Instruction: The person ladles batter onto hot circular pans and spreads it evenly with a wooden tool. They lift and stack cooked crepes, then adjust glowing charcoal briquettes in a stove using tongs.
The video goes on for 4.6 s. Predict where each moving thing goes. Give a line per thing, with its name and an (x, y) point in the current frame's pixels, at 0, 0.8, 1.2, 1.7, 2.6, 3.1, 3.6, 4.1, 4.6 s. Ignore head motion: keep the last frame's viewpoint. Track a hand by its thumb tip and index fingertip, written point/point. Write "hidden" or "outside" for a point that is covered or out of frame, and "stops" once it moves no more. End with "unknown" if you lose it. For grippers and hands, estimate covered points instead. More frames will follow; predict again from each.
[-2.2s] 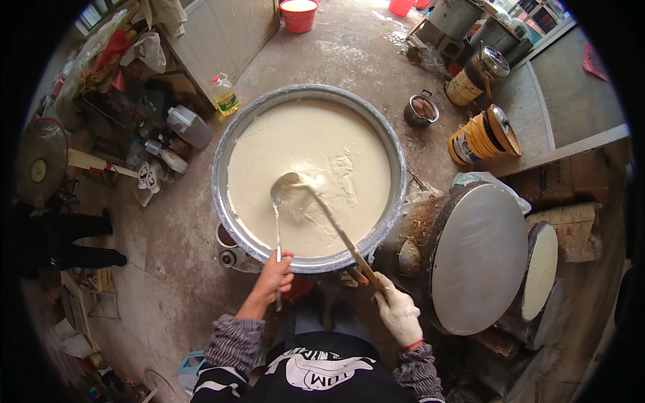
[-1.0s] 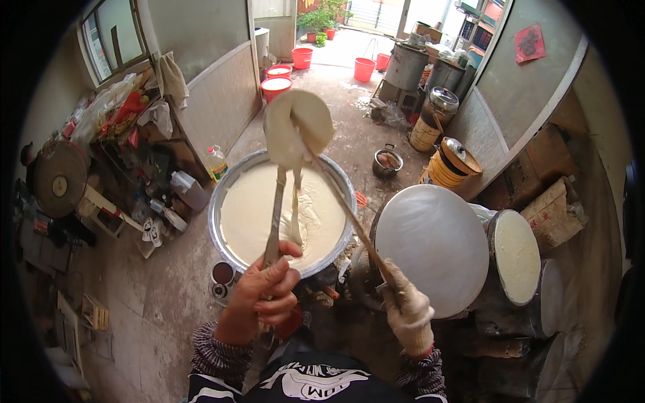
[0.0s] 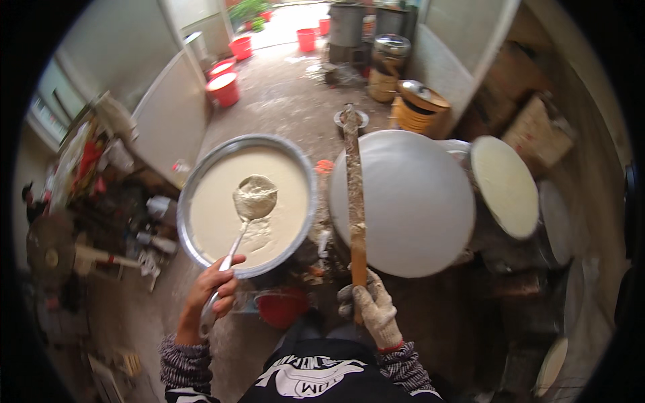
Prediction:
metal ladle: (242, 232) (419, 183) (415, 158) (404, 156) (373, 148) (353, 150) (340, 160) (327, 176) (319, 185)
long flat wooden spreader: (356, 207) (452, 210) (451, 221) (452, 212) (427, 190) (435, 187) (407, 182) (413, 183) (409, 171)
left hand: (228, 271)/(244, 259) (416, 204)/(413, 200) (393, 190)/(391, 178) (376, 190)/(375, 177) (345, 183)/(341, 174) (327, 191)/(322, 181) (317, 206)/(310, 197) (309, 224)/(302, 215) (300, 238)/(292, 231)
right hand: (358, 287)/(358, 268) (445, 273)/(454, 250) (444, 284)/(455, 262) (448, 272)/(460, 250) (429, 248)/(437, 229) (432, 239)/(438, 223) (422, 239)/(426, 221) (432, 228)/(433, 212) (426, 226)/(427, 206)

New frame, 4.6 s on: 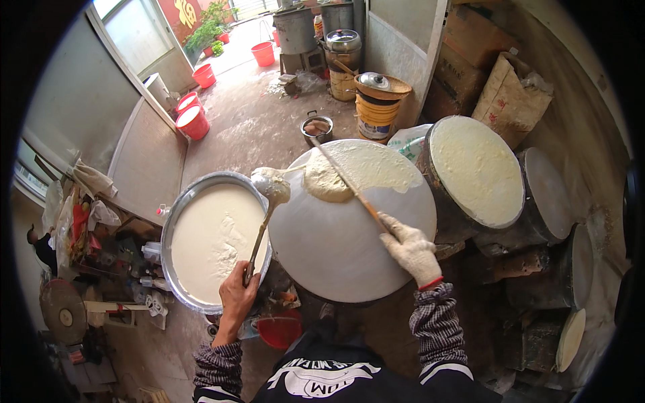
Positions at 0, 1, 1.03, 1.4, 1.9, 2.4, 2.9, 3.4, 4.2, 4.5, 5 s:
metal ladle: (266, 220) (250, 249) (249, 248) (237, 253) (290, 287) (221, 248) (241, 260) (248, 271) (237, 302) (239, 313) (231, 332)
long flat wooden spreader: (353, 187) (346, 209) (345, 202) (340, 204) (336, 222) (335, 227) (350, 192) (339, 245) (379, 252) (305, 267) (293, 281)
left hand: (257, 276)/(248, 270) (256, 311)/(249, 307) (258, 313)/(251, 308) (273, 329)/(275, 319) (295, 353)/(300, 349) (277, 354)/(282, 347) (271, 334)/(276, 325) (280, 343)/(286, 337) (268, 367)/(272, 360) (253, 369)/(259, 361) (240, 379)/(246, 375)
right hand: (381, 243)/(381, 221) (390, 250)/(384, 229) (391, 245)/(385, 224) (396, 244)/(387, 224) (398, 247)/(388, 231) (404, 243)/(393, 229) (409, 226)/(398, 207) (409, 249)/(395, 236) (439, 288)/(429, 266) (323, 314)/(326, 290) (312, 325)/(310, 304)

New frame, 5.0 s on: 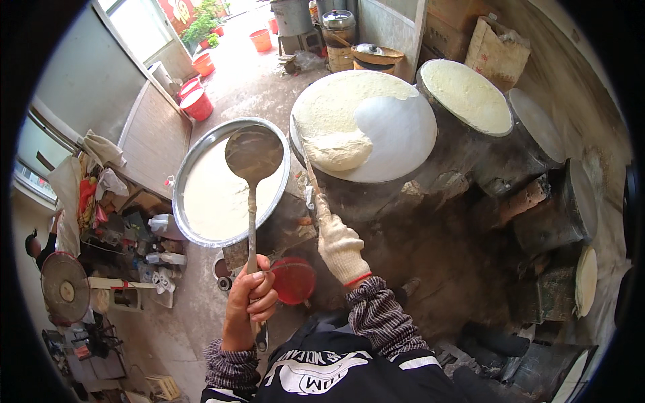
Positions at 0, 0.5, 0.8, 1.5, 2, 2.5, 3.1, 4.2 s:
metal ladle: (252, 205) (250, 210) (255, 213) (308, 201) (333, 199) (349, 195) (357, 196) (331, 152)
long flat wooden spreader: (311, 176) (359, 184) (386, 173) (392, 165) (418, 164) (408, 168) (423, 149) (404, 121)
left hand: (257, 273)/(264, 266) (255, 276)/(262, 269) (261, 277)/(268, 271) (316, 267)/(322, 259) (347, 262)/(354, 253) (368, 258)/(374, 249) (380, 257)/(385, 248) (338, 202)/(346, 195)
right hand: (332, 230)/(330, 197) (373, 254)/(369, 216) (407, 241)/(401, 205) (429, 228)/(422, 196) (460, 221)/(452, 190) (455, 215)/(448, 191) (471, 193)/(463, 167) (427, 162)/(429, 147)

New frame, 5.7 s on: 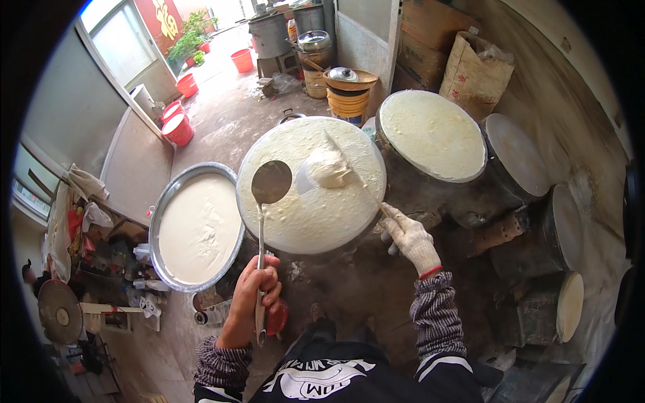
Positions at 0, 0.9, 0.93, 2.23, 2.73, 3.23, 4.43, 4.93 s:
metal ladle: (261, 222) (260, 208) (262, 208) (171, 251) (210, 266) (209, 259) (204, 246) (178, 219)
long flat wooden spreader: (358, 175) (343, 199) (345, 196) (320, 233) (378, 212) (252, 224) (245, 240) (249, 183)
left hand: (270, 271)/(275, 264) (273, 234)/(276, 228) (273, 234)/(277, 228) (174, 268)/(182, 258) (216, 280)/(217, 277) (218, 276)/(217, 272) (224, 272)/(221, 259) (191, 249)/(200, 231)
right hand: (384, 226)/(381, 211) (385, 243)/(379, 232) (387, 244)/(381, 233) (380, 281)/(362, 263) (408, 279)/(410, 256) (316, 266)/(306, 247) (305, 271)/(286, 251) (340, 222)/(317, 197)

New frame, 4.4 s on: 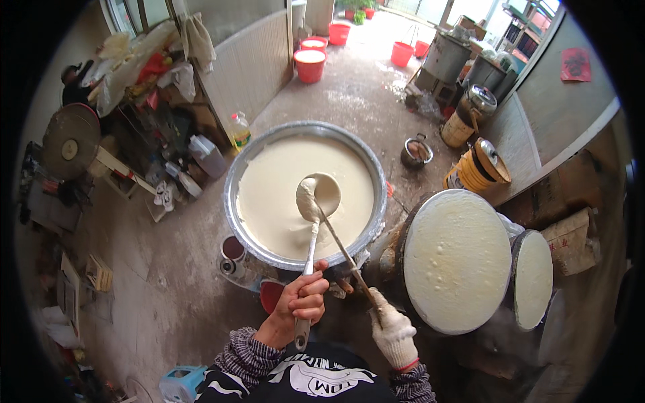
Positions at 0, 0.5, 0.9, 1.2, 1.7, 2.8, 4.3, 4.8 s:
metal ladle: (313, 237) (322, 207) (321, 271) (439, 339) (559, 332) (557, 315) (544, 290) (541, 288)
long flat wooden spreader: (343, 250) (404, 226) (471, 257) (516, 319) (515, 375) (537, 353) (542, 331) (543, 324)
left hand: (314, 273)/(324, 264) (315, 247)/(333, 233) (282, 306)/(309, 296) (417, 364)/(425, 354) (555, 325)/(555, 334) (541, 319)/(545, 314) (528, 300)/(530, 293) (524, 303)/(526, 295)
right hand: (372, 314)/(374, 290) (437, 311)/(445, 288) (454, 332)/(465, 312) (481, 373)/(482, 359) (488, 393)/(491, 385) (507, 380)/(519, 375) (523, 354)/(527, 351) (526, 352)/(533, 345)

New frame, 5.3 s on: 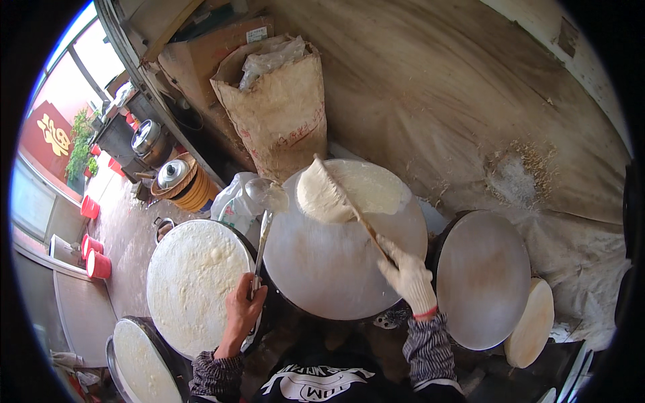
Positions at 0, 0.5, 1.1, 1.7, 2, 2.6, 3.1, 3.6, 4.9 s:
metal ladle: (264, 232) (263, 246) (253, 249) (229, 252) (231, 259) (234, 269) (247, 283) (233, 296) (206, 334)
long flat wooden spreader: (355, 210) (335, 218) (343, 243) (331, 244) (330, 225) (341, 260) (348, 261) (334, 273) (291, 302)
left hand: (265, 290)/(255, 280) (265, 305)/(257, 298) (265, 312)/(258, 304) (262, 336)/(252, 322) (254, 329)/(256, 319) (247, 347)/(256, 334) (257, 351)/(264, 340) (248, 363)/(255, 352) (204, 372)/(214, 370)
right hand: (382, 263)/(382, 240) (374, 270)/(370, 250) (387, 296)/(385, 271) (386, 285)/(379, 265) (379, 265)/(372, 247) (405, 291)/(396, 272) (410, 288)/(401, 272) (396, 288)/(386, 272) (310, 345)/(305, 331)

